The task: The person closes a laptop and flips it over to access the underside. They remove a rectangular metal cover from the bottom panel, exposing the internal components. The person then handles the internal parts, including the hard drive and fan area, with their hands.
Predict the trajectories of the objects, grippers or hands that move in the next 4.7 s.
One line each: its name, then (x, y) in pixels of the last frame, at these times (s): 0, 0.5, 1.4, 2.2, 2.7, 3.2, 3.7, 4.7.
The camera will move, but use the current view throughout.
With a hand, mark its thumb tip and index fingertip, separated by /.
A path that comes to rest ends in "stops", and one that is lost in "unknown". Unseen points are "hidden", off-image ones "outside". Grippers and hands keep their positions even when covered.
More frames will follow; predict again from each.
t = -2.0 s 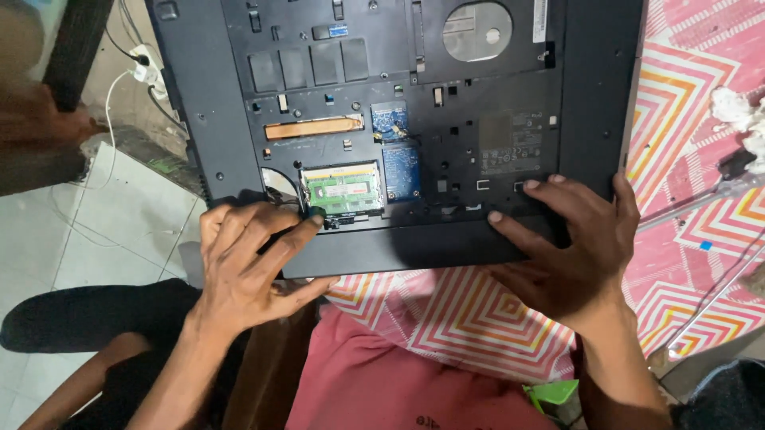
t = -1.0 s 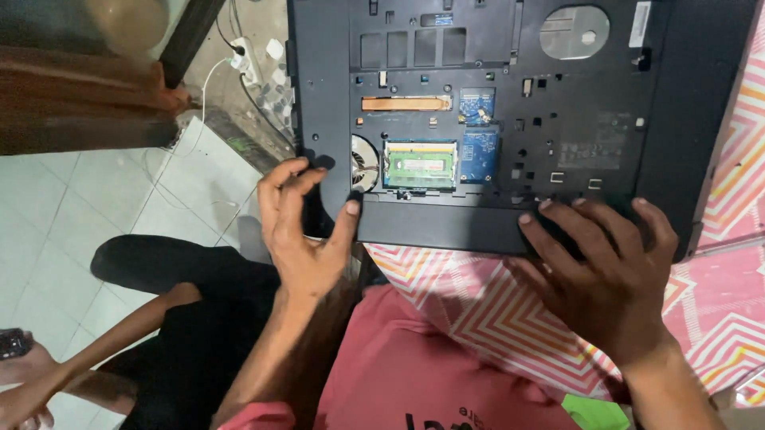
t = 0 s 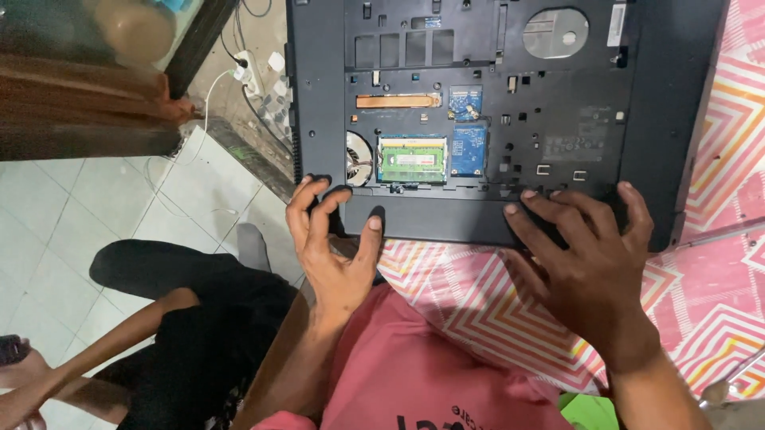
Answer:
left hand: (369, 216)/(352, 197) (365, 221)/(354, 197) (371, 226)/(346, 198) (370, 225)/(348, 202) (376, 218)/(350, 201) (377, 211)/(351, 200) (376, 214)/(352, 193) (438, 251)/(428, 203)
right hand: (503, 244)/(513, 215) (505, 246)/(515, 214) (502, 245)/(514, 216) (498, 251)/(513, 215) (491, 248)/(510, 214) (487, 242)/(510, 219) (492, 243)/(513, 220) (489, 252)/(510, 222)

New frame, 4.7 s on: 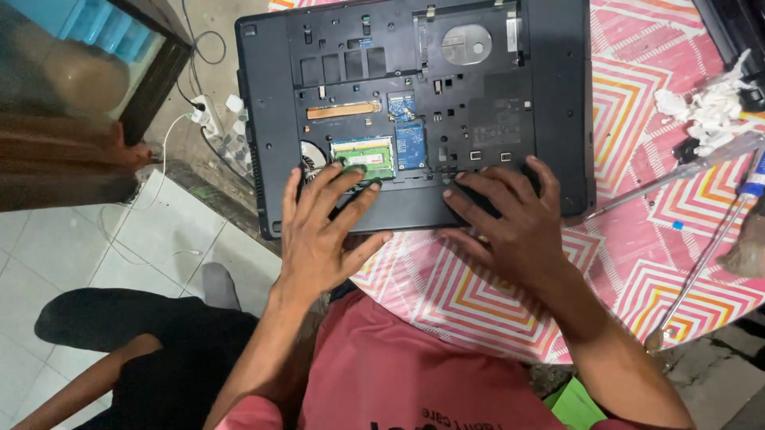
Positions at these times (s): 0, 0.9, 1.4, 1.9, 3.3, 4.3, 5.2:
left hand: (391, 233)/(377, 189) (400, 237)/(377, 181) (422, 231)/(406, 171) (414, 217)/(405, 180) (419, 235)/(406, 174) stops
right hand: (437, 230)/(450, 200) (460, 223)/(477, 192) (519, 188)/(522, 171) (485, 186)/(491, 168) (531, 161)/(532, 158) (528, 176)/(528, 170) (519, 185)/(516, 175)

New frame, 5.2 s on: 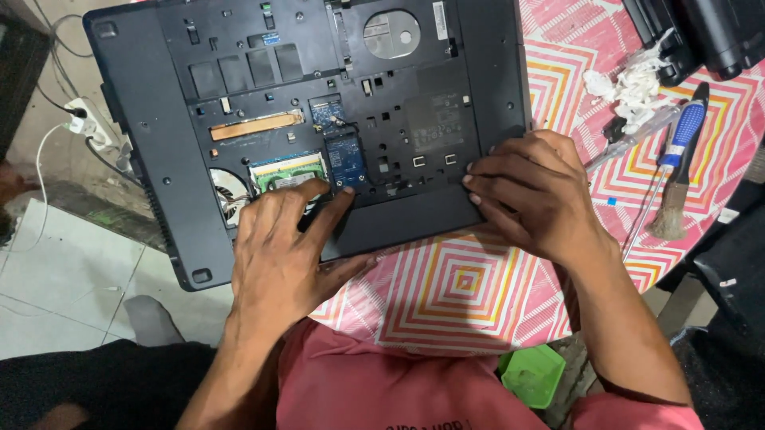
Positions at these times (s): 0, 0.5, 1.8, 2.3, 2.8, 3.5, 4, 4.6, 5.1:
left hand: (372, 256)/(347, 193) (375, 255)/(348, 193) (204, 261)/(211, 239) (234, 266)/(224, 235) (279, 273)/(224, 236) (279, 272)/(225, 240) (281, 277)/(231, 242) (287, 283)/(232, 241) (289, 275)/(232, 241)
right hand: (471, 193)/(467, 182) (481, 180)/(452, 177) (456, 235)/(464, 189) (455, 235)/(460, 187) (428, 248)/(436, 193) (319, 270)/(300, 205) (327, 270)/(293, 230) (335, 269)/(306, 237) (355, 263)/(351, 236)

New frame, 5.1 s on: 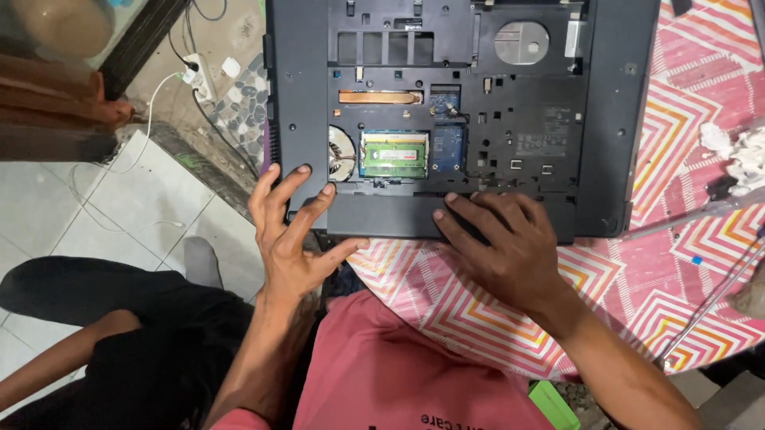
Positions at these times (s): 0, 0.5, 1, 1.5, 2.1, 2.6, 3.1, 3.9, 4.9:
black laptop: (459, 105) (458, 102) (454, 97) (455, 95) (454, 97) (459, 97) (459, 101) (459, 125) (458, 154)
left hand: (368, 238)/(332, 193) (367, 235)/(334, 190) (362, 226)/(334, 193) (361, 226)/(333, 196) (363, 224)/(335, 194) (364, 231)/(332, 192) (373, 230)/(335, 188) (362, 236)/(332, 199) (346, 230)/(300, 178)
right hand: (436, 241)/(439, 215) (460, 243)/(462, 220) (454, 239)/(476, 191) (458, 236)/(477, 186) (459, 235)/(478, 189) (459, 232)/(478, 195) (463, 235)/(469, 190) (459, 253)/(473, 200) (629, 236)/(634, 209)

